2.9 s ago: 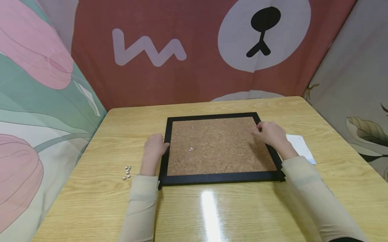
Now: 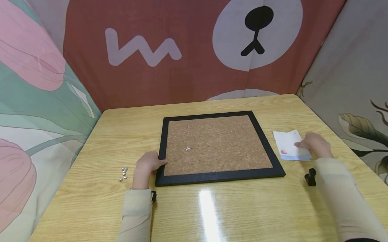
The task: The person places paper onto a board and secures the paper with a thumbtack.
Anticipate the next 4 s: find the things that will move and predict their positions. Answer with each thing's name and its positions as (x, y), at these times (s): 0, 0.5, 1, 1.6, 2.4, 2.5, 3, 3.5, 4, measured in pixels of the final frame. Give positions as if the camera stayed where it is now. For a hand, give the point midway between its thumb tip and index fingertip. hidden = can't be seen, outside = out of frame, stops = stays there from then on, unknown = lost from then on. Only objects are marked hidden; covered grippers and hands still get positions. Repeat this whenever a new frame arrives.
white note paper with blue edge: (290, 145) hidden hidden (279, 125) (255, 127) (253, 127) (239, 129) (227, 129) (217, 130)

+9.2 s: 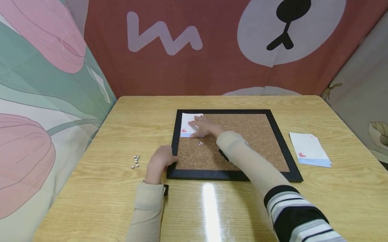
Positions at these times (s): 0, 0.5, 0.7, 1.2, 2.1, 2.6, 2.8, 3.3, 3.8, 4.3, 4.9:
left hand: (175, 161) (176, 161) (176, 160) (176, 159) (176, 159) (173, 154) (167, 150) (144, 146) (135, 153) stops

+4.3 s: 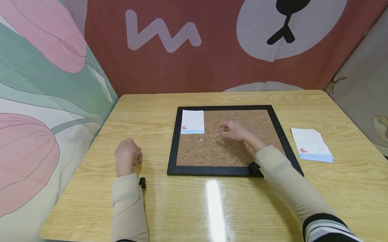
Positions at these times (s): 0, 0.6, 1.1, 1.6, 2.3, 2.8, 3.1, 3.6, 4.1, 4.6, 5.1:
left hand: (137, 151) (136, 152) (136, 149) (136, 148) (139, 145) (158, 142) (161, 145) (158, 149) (157, 151) (158, 146) (166, 139)
right hand: (220, 129) (220, 130) (220, 131) (224, 129) (223, 130) (220, 133) (214, 135) (208, 137) (201, 136) stops

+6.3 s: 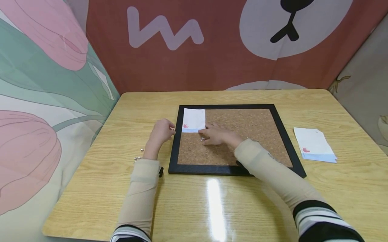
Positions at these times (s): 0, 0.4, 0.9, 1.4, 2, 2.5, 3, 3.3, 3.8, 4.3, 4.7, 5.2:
silver thumbtack: (174, 129) (177, 131) (182, 133) (185, 129) (193, 115) (193, 117) stops
left hand: (176, 130) (178, 132) (184, 136) (187, 131) (194, 115) stops

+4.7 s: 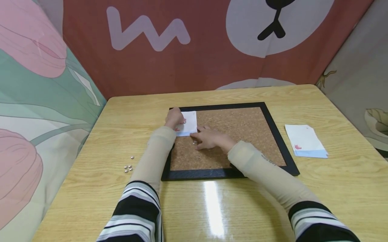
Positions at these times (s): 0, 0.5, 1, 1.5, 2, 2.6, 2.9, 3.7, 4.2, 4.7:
left hand: (185, 119) (185, 119) (185, 119) (185, 118) (185, 120) (185, 121) (182, 125) (166, 142) stops

